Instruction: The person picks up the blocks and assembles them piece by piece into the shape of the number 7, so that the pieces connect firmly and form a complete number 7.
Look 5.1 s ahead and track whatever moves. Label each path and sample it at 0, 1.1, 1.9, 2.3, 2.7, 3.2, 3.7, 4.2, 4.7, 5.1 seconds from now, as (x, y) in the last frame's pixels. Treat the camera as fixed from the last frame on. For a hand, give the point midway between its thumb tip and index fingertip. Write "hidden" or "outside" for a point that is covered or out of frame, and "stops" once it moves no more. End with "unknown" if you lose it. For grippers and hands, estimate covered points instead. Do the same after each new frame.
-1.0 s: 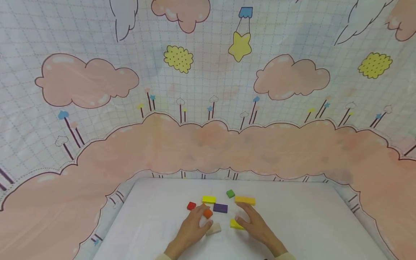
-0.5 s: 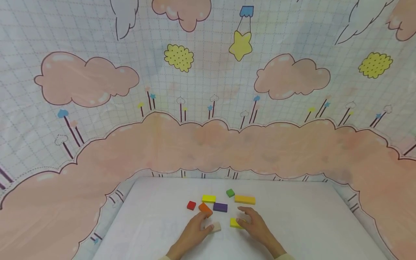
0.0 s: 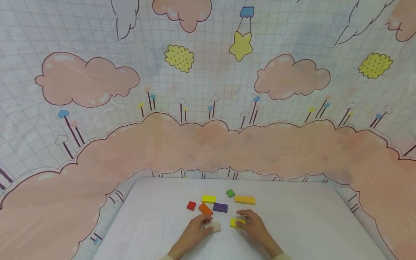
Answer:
plain wooden block: (214, 227) (214, 228) (215, 228) (216, 229) (217, 230) (217, 230) (217, 230) (219, 232) (222, 235) (223, 236)
left hand: (210, 224) (209, 227) (210, 228) (212, 230) (211, 228) (211, 229) (211, 229) (213, 232) (217, 235) (218, 235)

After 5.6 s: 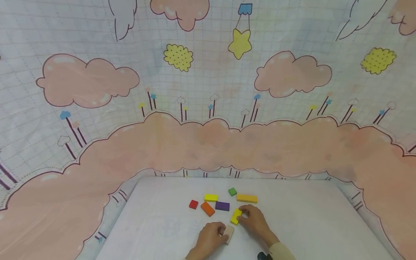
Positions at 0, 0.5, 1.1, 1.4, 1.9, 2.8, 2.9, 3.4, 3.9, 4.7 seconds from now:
right hand: (235, 213) (234, 213) (233, 214) (232, 213) (231, 217) (230, 218) (230, 219) (231, 222) stops

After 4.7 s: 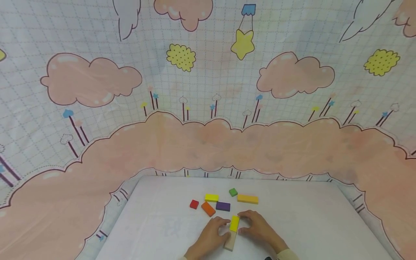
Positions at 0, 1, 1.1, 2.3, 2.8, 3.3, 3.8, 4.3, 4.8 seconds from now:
purple rectangular block: (223, 207) (223, 207) (223, 207) (223, 207) (228, 207) (232, 207) (233, 207) (234, 207) (236, 206)
right hand: (233, 223) (233, 215) (233, 210) (223, 206) (229, 206) (234, 205) stops

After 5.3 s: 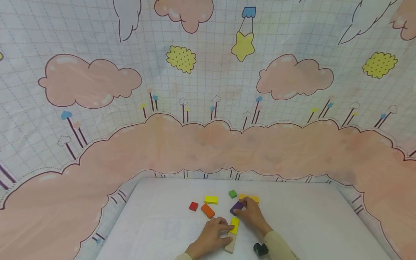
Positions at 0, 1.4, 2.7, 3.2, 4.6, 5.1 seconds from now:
purple rectangular block: (237, 208) (237, 211) (237, 212) (237, 215) stops
right hand: (234, 206) (234, 208) (233, 212) stops

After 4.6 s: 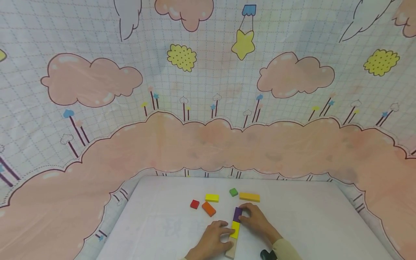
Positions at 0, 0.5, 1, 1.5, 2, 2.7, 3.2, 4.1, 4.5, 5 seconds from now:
left hand: (231, 238) (231, 238) (231, 238) (230, 237) (225, 230) (219, 217) (230, 220) (232, 223) stops
right hand: (235, 212) (234, 213) (235, 212) (235, 213) (234, 213) (234, 212) (234, 212) (234, 212) (235, 209) (236, 198)

